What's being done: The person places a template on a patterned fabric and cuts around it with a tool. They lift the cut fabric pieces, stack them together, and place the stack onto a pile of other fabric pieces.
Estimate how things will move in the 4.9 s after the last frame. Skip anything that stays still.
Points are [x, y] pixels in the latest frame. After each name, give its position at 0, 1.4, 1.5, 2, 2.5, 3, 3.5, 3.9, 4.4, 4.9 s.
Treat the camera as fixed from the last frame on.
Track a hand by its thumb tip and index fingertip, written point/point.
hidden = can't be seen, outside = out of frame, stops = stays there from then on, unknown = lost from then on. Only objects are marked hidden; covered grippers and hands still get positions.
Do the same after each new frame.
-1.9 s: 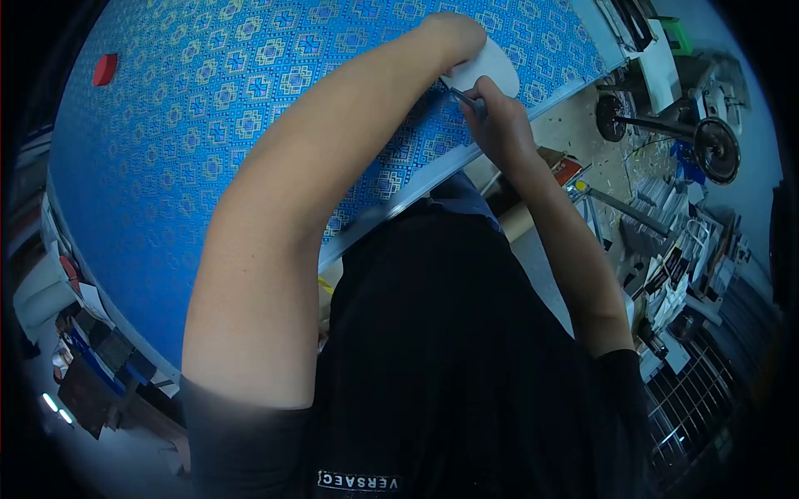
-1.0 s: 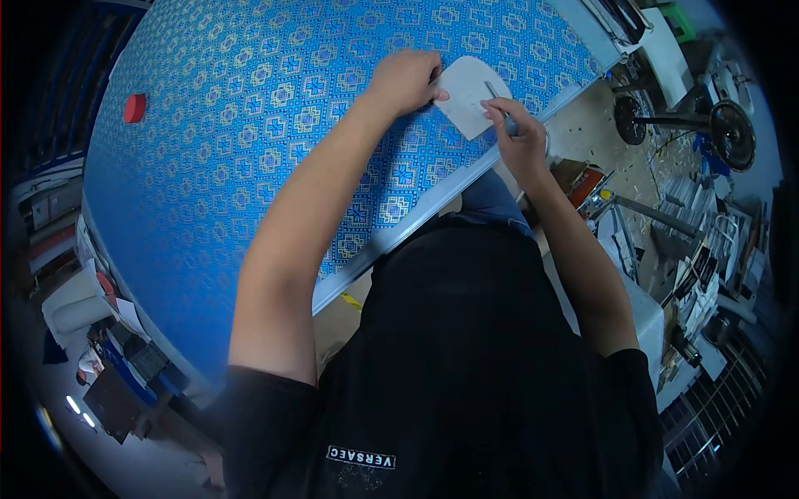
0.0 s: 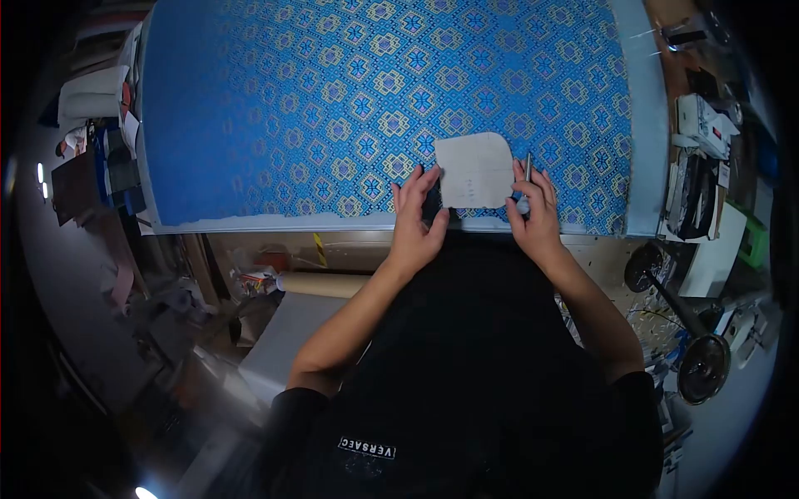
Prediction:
white rounded card template: [474, 171] [465, 68] [465, 70] [468, 77] [468, 79] [469, 79] [468, 77] [468, 81] stops
gray-handled cutting tool: [527, 182] [522, 73] [522, 74] [525, 84] [526, 86] [525, 86] [526, 92] stops
left hand: [443, 212]/[434, 169] [445, 104]/[434, 64] [446, 106]/[434, 65] [452, 112]/[432, 69] [454, 114]/[432, 71] unknown
right hand: [509, 200]/[514, 187] [503, 92]/[509, 70] [502, 95]/[509, 72] [500, 110]/[509, 82] [500, 113]/[510, 84] [499, 114]/[510, 85] [501, 117]/[514, 92] stops

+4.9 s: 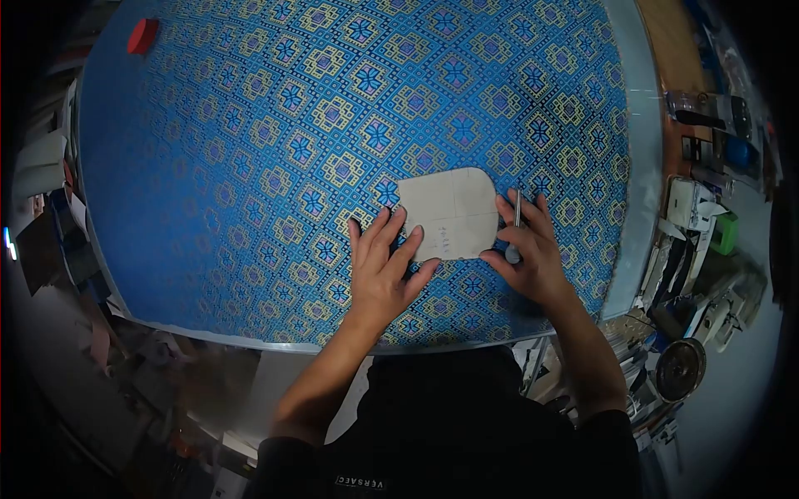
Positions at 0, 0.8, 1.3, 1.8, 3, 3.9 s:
white rounded card template: [448, 215] [450, 219] [451, 222] [452, 223] [456, 201] [451, 202]
gray-handled cutting tool: [516, 230] [515, 223] [515, 225] [514, 224] [518, 270] [520, 240]
left hand: [432, 266]/[422, 231] [434, 263]/[423, 232] [435, 261]/[425, 233] [434, 263]/[427, 236] [480, 234]/[475, 186] [467, 227]/[474, 189]
right hand: [485, 257]/[503, 239] [486, 248]/[499, 228] [485, 249]/[499, 228] [485, 249]/[499, 227] [505, 271]/[517, 263] [505, 239]/[522, 231]

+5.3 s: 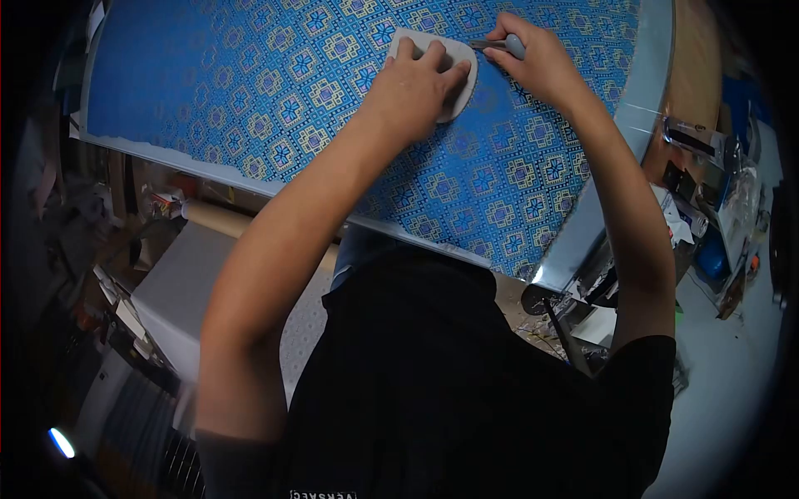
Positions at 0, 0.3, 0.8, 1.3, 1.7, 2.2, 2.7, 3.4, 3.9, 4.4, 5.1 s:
gray-handled cutting tool: [502, 45] [482, 27] [424, 12] outside [514, 61] [500, 100] [490, 109] [491, 109] [492, 110] [487, 123] [464, 143]
left hand: [431, 98]/[466, 64] [428, 101]/[467, 63] [436, 98]/[463, 62] [437, 106]/[437, 52] [435, 103]/[428, 50] stops
right hand: [490, 49]/[496, 39] [491, 23]/[496, 13] [425, 15]/[427, 3] [448, 7]/outside [501, 65]/[511, 61] [510, 96]/[495, 98] [489, 99]/[481, 103] [504, 108]/[481, 110] [501, 114]/[484, 112] [484, 122]/[480, 122] [451, 142]/[451, 136]

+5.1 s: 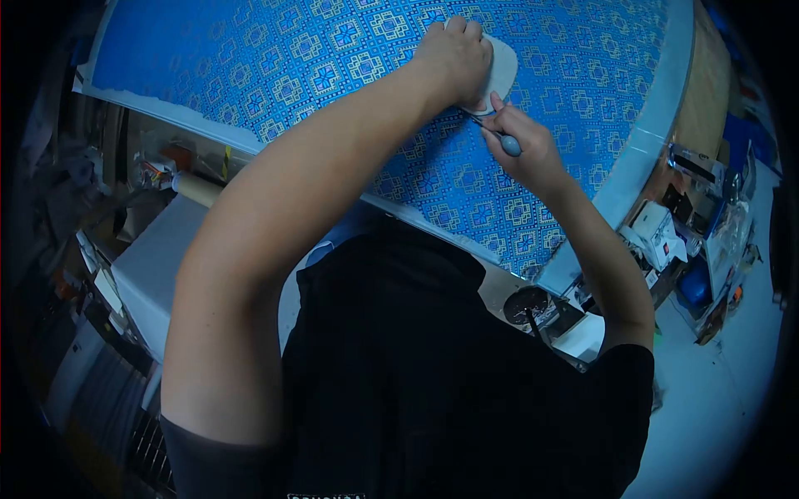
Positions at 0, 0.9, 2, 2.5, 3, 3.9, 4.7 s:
white rounded card template: [492, 69] [489, 67] [483, 80] [481, 83] [483, 86] [496, 84] [474, 69]
gray-handled cutting tool: [498, 137] [459, 113] [409, 111] [407, 104] [421, 78] [450, 28] [503, 199]
left hand: [475, 104]/[475, 45] [448, 77]/[470, 52] [442, 81]/[482, 54] [433, 80]/[464, 62] [425, 90]/[457, 74] [430, 73]/[460, 50] [470, 44]/[477, 20]
right hand: [485, 134]/[487, 129] [446, 114]/[454, 107] [403, 93]/[413, 98] [402, 85]/[411, 93] [414, 62]/[427, 69] [440, 18]/[454, 21] [496, 184]/[508, 179]

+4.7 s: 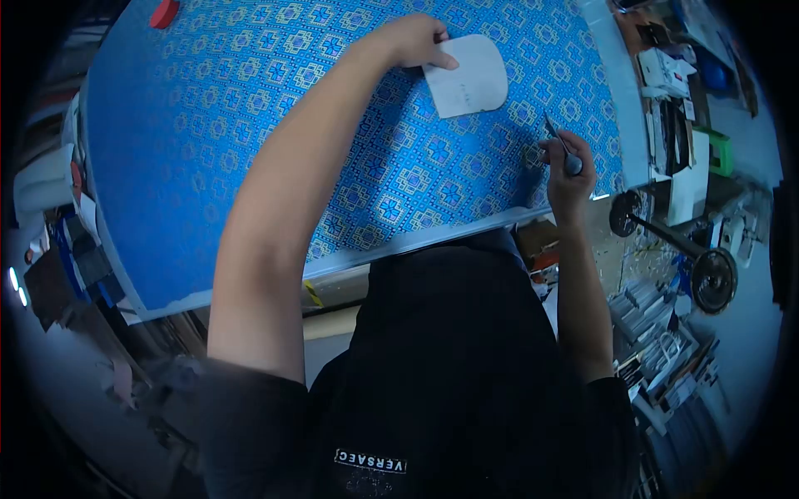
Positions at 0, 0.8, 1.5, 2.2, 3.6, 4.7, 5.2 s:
white rounded card template: [464, 76] [515, 135] [539, 129] stops
gray-handled cutting tool: [564, 150] [589, 131] [552, 149] [464, 187] hidden hidden [463, 199]
left hand: [443, 61]/[428, 40] [510, 187]/[495, 174] [533, 267]/[533, 249] [526, 376]/[521, 370] [514, 417]/[517, 425] stops
right hand: [552, 144]/[555, 134] [571, 137]/[574, 115] [545, 164]/[540, 146] [466, 202]/[444, 187] [361, 248]/[345, 230] [395, 260]/[379, 249] [457, 214]/[447, 193]

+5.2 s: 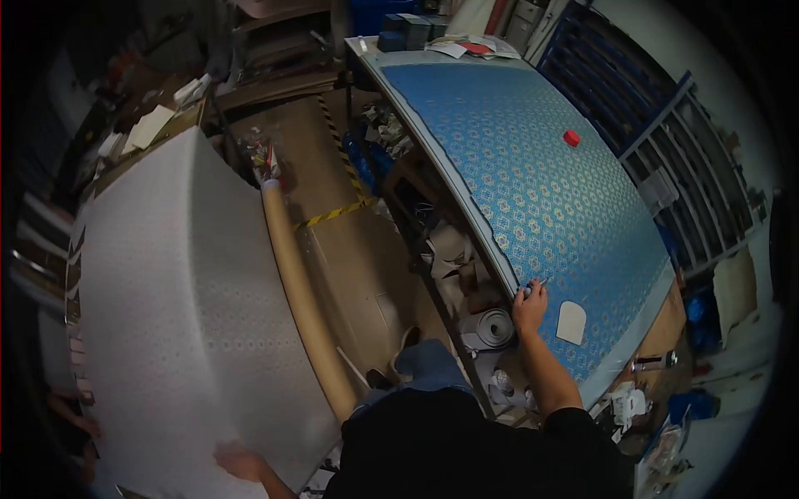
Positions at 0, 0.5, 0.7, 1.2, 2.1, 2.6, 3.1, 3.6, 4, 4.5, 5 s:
white rounded card template: [571, 323] [571, 323] [571, 323] [571, 323] [569, 350] stops
gray-handled cutting tool: [533, 289] [532, 284] [530, 288] [568, 362] [583, 366] [575, 370] [576, 365] [572, 369] stops
left hand: [228, 443]/[214, 447] [225, 411]/[209, 409] [309, 359]/[292, 352] [550, 292]/[563, 283] [552, 314]/[565, 298] [551, 322]/[565, 310] [553, 332]/[566, 324] [549, 339]/[562, 328] unknown
right hand: [523, 290]/[534, 280] [517, 290]/[527, 282] [517, 294]/[527, 284] [556, 361]/[566, 354] [573, 361]/[583, 361] [564, 366]/[576, 363] [565, 363]/[576, 357] [560, 367]/[572, 361] stops

